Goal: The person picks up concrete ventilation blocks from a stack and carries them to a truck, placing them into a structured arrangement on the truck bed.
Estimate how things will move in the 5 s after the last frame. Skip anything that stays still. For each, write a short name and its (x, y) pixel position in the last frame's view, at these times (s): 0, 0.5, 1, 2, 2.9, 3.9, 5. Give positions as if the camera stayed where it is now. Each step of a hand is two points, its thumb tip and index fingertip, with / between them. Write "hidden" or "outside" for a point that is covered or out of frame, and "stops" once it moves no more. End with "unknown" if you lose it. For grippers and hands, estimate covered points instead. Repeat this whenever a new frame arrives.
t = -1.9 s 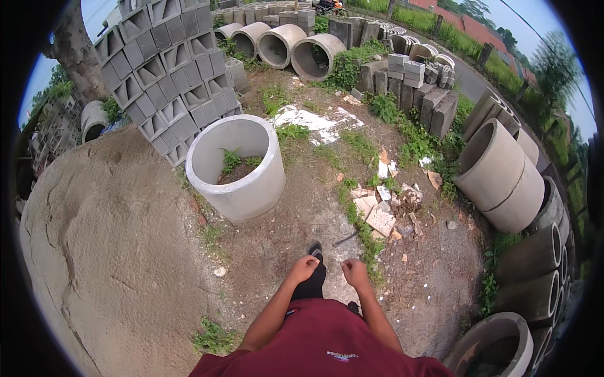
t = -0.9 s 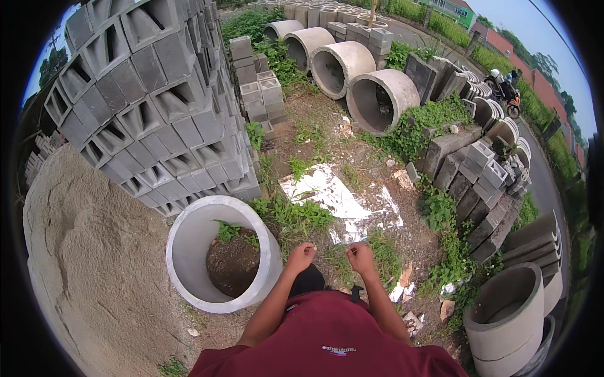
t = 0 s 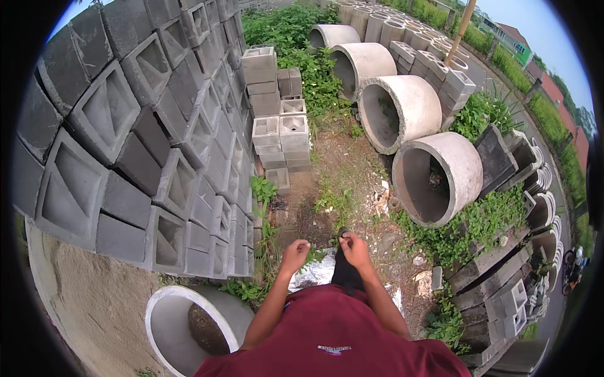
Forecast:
gray concrete ventilation block with central diamond opening: (259, 62) (259, 62) (259, 62) (254, 67) (267, 62) (350, 128) outside
left hand: (309, 245)/(307, 243) (322, 154)/(321, 156) (293, 91)/(292, 93) (244, 65)/(242, 78) (274, 72)/(264, 74) (386, 142)/(365, 157) outside
right hand: (341, 240)/(345, 236) (342, 145)/(344, 142) (309, 85)/(310, 84) (252, 56)/(255, 67) (258, 51)/(251, 62) (306, 135)/(318, 154) outside

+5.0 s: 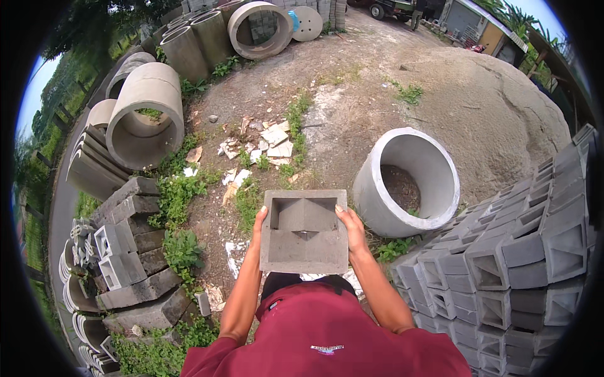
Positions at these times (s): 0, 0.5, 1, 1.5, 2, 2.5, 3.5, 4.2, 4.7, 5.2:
gray concrete ventilation block with central diamond opening: (304, 231) (317, 102) (350, 42) (362, 17) (379, 12) (380, 8) (388, 3) (394, 3) (399, 3) (404, 3)
left hand: (264, 205)/(284, 202) (290, 95)/(298, 102) (330, 37)/(334, 45) (347, 16)/(351, 23) (366, 11)/(368, 16) (369, 7)/(371, 11) (380, 3)/(381, 6) (388, 2)/(389, 5) (393, 2)/(394, 5) (400, 3)/(400, 5)
right hand: (341, 208)/(340, 207) (344, 100)/(337, 105) (370, 52)/(364, 54) (377, 23)/(374, 25) (390, 17)/(387, 19) (388, 14)/(386, 16) (395, 7)/(393, 8) (400, 6)/(399, 8) (404, 6)/(403, 8) (409, 7)/(408, 8)

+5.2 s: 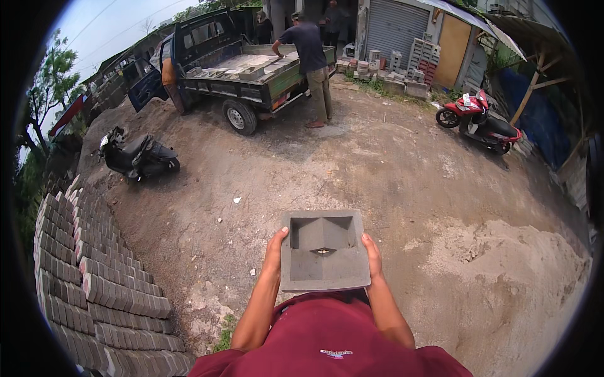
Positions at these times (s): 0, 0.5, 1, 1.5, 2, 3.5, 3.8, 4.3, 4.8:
gray concrete ventilation block with central diamond opening: (324, 251) (336, 140) (320, 103) (306, 85) (298, 76) (274, 52) (274, 54) (282, 57) (292, 42)
left hand: (285, 228)/(296, 230) (305, 153)/(311, 159) (296, 116)/(302, 120) (287, 101)/(290, 105) (283, 89)/(280, 95) (264, 61)/(265, 64) (262, 60)/(265, 63) (269, 62)/(271, 66) (264, 78)/(264, 79)
right hand: (365, 235)/(354, 230) (358, 148)/(350, 151) (336, 111)/(332, 115) (319, 95)/(316, 99) (311, 84)/(304, 93) (283, 61)/(281, 64) (285, 61)/(281, 64) (295, 62)/(295, 65) (276, 72)/(276, 73)

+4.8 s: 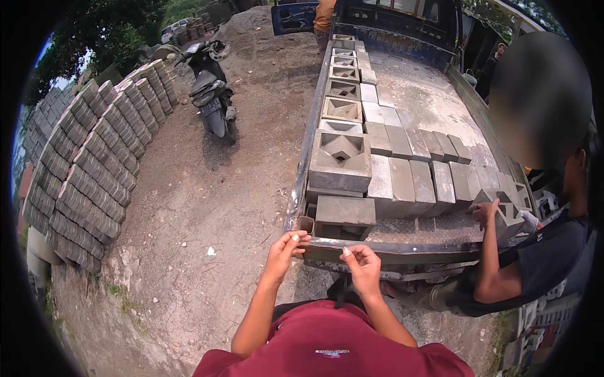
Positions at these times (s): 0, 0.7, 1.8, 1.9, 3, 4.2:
left hand: (296, 236)/(305, 234) (174, 362)/(177, 359) (95, 357)/(98, 358) (93, 357)/(96, 358) unknown
right hand: (347, 252)/(347, 251) (172, 331)/(176, 329) (88, 342)/(90, 341) (86, 342)/(88, 341) unknown

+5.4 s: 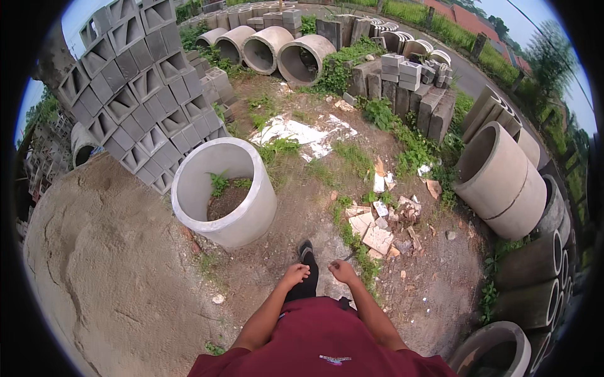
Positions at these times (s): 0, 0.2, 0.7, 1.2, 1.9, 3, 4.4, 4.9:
gray concrete ventilation block with two side openings: hidden (188, 57) (188, 57) (188, 57) (188, 57) (188, 57) (192, 52) (210, 39)
left hand: (307, 263)/(308, 267) (307, 217)/(307, 223) (290, 162)/(291, 167) (283, 109)/(282, 113) (251, 80)/(250, 84) (206, 63)/(208, 65) (194, 53)/(193, 61) (221, 32)/(217, 41)
right hand: (328, 265)/(331, 265) (331, 224)/(333, 224) (317, 152)/(320, 154) (311, 111)/(314, 113) (267, 73)/(270, 74) (215, 57)/(216, 58) (190, 50)/(189, 55) (197, 45)/(200, 46)

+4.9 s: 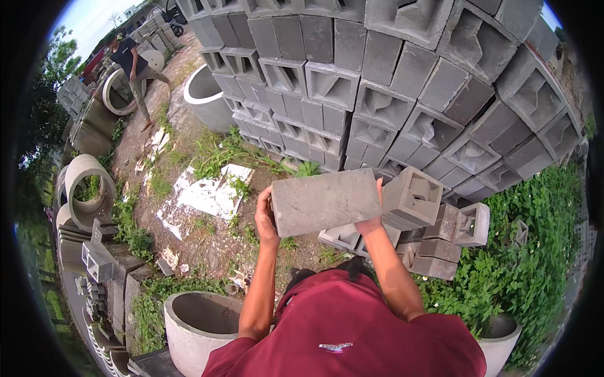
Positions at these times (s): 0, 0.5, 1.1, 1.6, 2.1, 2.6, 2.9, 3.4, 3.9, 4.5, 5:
gray concrete ventilation block with two side openings: (326, 202) (203, 242) (153, 152) (144, 120) (134, 99) (140, 68) (145, 58) (150, 45) (162, 33) (173, 21) (183, 14)
left hand: (261, 212)/(272, 187) (164, 259)/(172, 233) (131, 168)/(139, 164) (130, 129)/(136, 130) (126, 106)/(129, 105) (133, 73)/(138, 75) (139, 64)/(143, 65) (144, 48)/(147, 50) (156, 37)/(158, 40) (168, 23)/(169, 24) (178, 16)/(180, 18)
right hand: (380, 181)/(352, 175) (238, 199)/(230, 193) (173, 129)/(171, 130) (162, 100)/(161, 111) (145, 90)/(149, 96) (149, 63)/(151, 66) (153, 52)/(156, 55) (160, 41)/(160, 44) (170, 28)/(170, 31) (181, 19)/(181, 22) (190, 11)/(190, 13)

